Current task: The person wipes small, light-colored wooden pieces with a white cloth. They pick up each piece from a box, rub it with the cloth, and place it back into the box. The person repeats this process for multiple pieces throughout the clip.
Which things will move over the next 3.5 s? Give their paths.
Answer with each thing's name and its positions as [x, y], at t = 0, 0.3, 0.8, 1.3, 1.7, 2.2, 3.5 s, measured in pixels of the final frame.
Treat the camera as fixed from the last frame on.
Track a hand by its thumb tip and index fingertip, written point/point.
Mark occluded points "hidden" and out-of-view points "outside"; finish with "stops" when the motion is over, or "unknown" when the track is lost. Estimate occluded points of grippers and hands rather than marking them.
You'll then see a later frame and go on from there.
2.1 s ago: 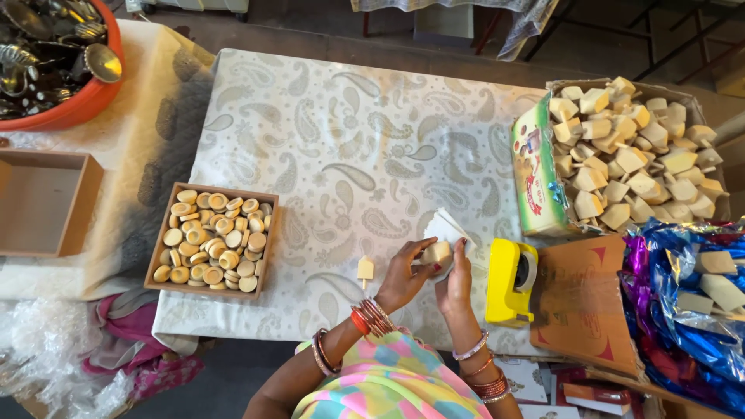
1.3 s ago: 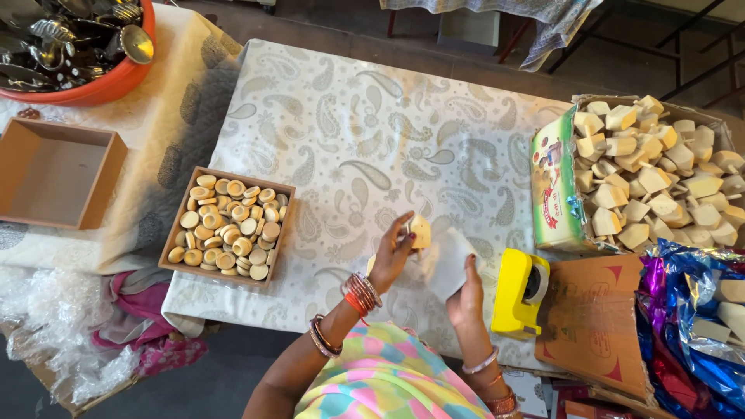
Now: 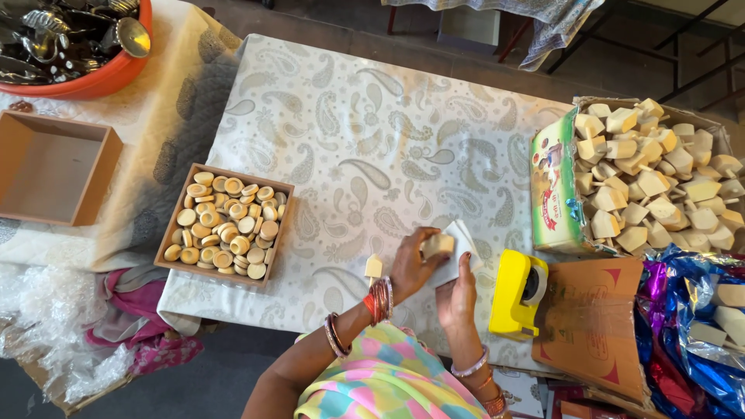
light wooden spinning top: [439, 246] [448, 263] [445, 258] [442, 260] [444, 268] [443, 267] [430, 237]
left hand: [447, 256]/[437, 231] [453, 277]/[450, 248] [450, 271]/[446, 245] [448, 275]/[443, 248] [451, 284]/[447, 256] [451, 282]/[446, 254] [439, 249]/[428, 227]
right hand: [470, 254]/[453, 243] [473, 249]/[453, 245] [468, 250]/[451, 244] [469, 252]/[452, 246] [468, 254]/[448, 254] [468, 255]/[453, 249] [456, 262]/[444, 249]

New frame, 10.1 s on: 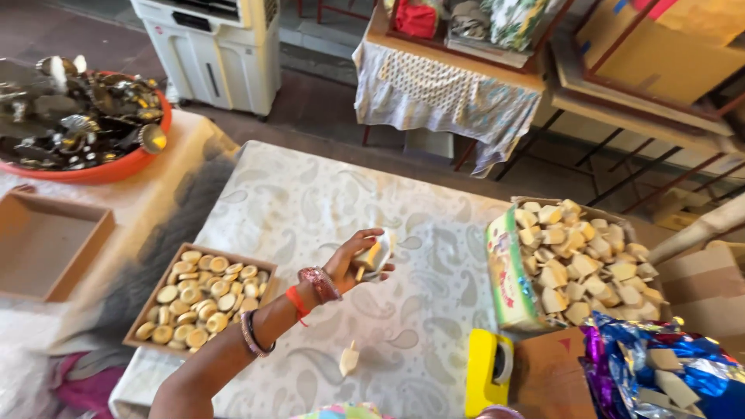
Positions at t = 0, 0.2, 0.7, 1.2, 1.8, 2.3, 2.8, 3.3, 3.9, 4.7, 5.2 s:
light wooden spinning top: [369, 255] [365, 267] [397, 294] hidden hidden hidden hidden hidden [420, 306] [415, 306] [422, 310]
folded white cloth: [383, 253] [381, 263] [402, 280] [405, 282] [408, 280] [406, 289] [411, 292] [430, 307] [427, 316] [418, 316] [424, 320]
left hand: [371, 242]/[381, 233] [365, 249]/[379, 245] [399, 276]/[389, 274] [412, 287]/[417, 278] [404, 278]/[401, 260] [406, 274]/[407, 258] [415, 284]/[414, 265] [427, 298]/[426, 272] [417, 299]/[420, 282] unknown

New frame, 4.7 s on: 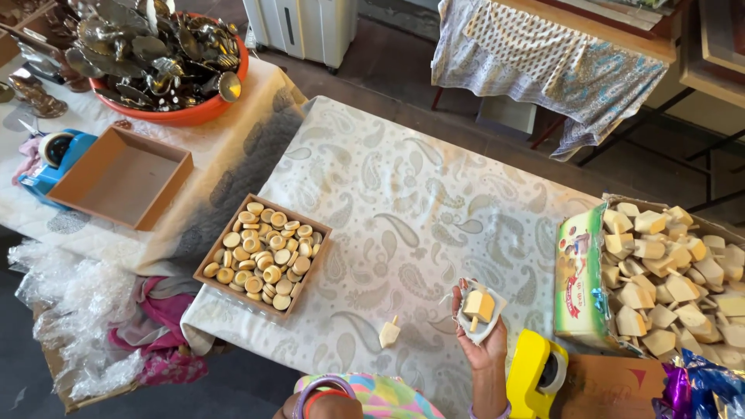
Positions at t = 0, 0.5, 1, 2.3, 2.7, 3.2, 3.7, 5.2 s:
light wooden spinning top: [478, 306] [484, 311] hidden [468, 286] [462, 286] [454, 285] [463, 279] [450, 288]
folded white cloth: [480, 318] [485, 323] [484, 297] [473, 297] [471, 295] [467, 303] [467, 307] [465, 300]
right hand: [493, 303]/[474, 283] [499, 305]/[479, 287] [496, 307]/[489, 282] [488, 317]/[492, 287] [486, 315]/[488, 286] [479, 329]/[481, 295] [471, 328]/[480, 293] [474, 333]/[483, 294]

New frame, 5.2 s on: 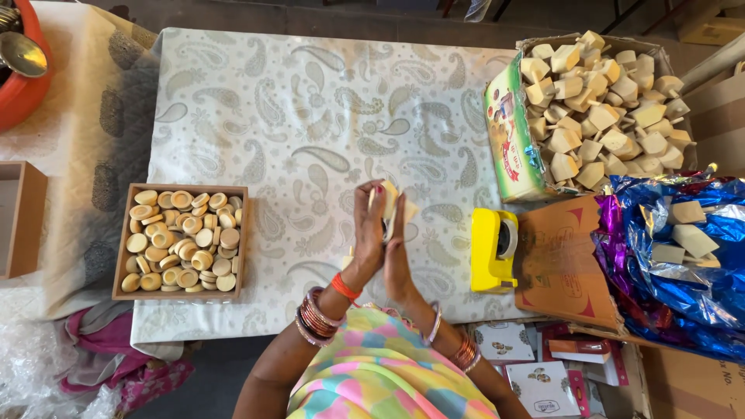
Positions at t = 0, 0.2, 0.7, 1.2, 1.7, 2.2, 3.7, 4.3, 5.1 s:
light wooden spinning top: [377, 199] [392, 207] [389, 207] [388, 208] hidden hidden [407, 227] [396, 207] [405, 217]
folded white cloth: [392, 207] [402, 189] [391, 219] [399, 205] [387, 207] [388, 208] [415, 199] stops
left hand: [380, 194]/[385, 189] [387, 202]/[390, 196] [378, 201]/[386, 199] [389, 211]/[393, 200] [383, 212]/[387, 205] [383, 207]/[388, 200] [402, 212]/[411, 206] [406, 204]/[400, 196] [404, 214]/[407, 205]
right hand: [408, 235]/[410, 193] [411, 222]/[412, 182] [410, 226]/[413, 181] [397, 225]/[406, 189] [396, 227]/[386, 197] [393, 226]/[385, 195] [418, 207]/[416, 180] [417, 215]/[415, 186] [428, 212]/[424, 174]

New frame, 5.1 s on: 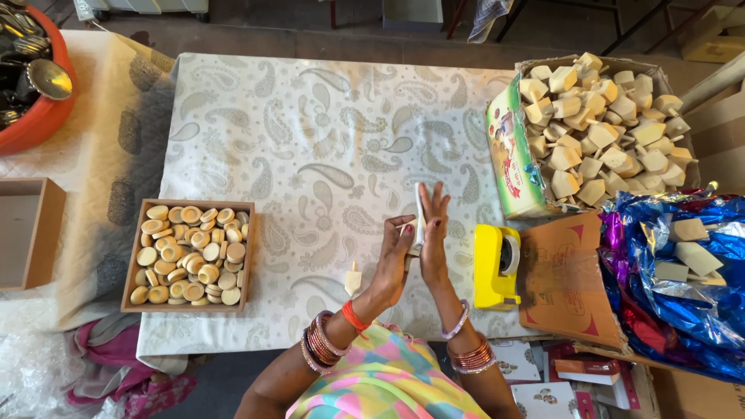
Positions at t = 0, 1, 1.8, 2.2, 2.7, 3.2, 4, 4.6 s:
light wooden spinning top: [409, 232] hidden hidden [388, 222] [392, 222] [399, 219] [411, 214] [411, 221]
folded white cloth: [419, 218] [404, 229] [404, 227] [394, 234] [399, 226] [400, 229] [412, 232] [417, 237]
left hand: [407, 228]/[410, 220] [390, 224]/[400, 222] [382, 228]/[406, 221] [371, 215]/[394, 210] [374, 212]/[399, 209] [392, 222]/[408, 221] [408, 219]/[414, 204] [418, 225]/[419, 210]
right hand: [431, 227]/[427, 190] [408, 225]/[401, 200] [409, 227]/[410, 203] [400, 241]/[405, 210] [400, 239]/[410, 203] [403, 244]/[409, 206] [411, 246]/[425, 212] [416, 250]/[434, 212]

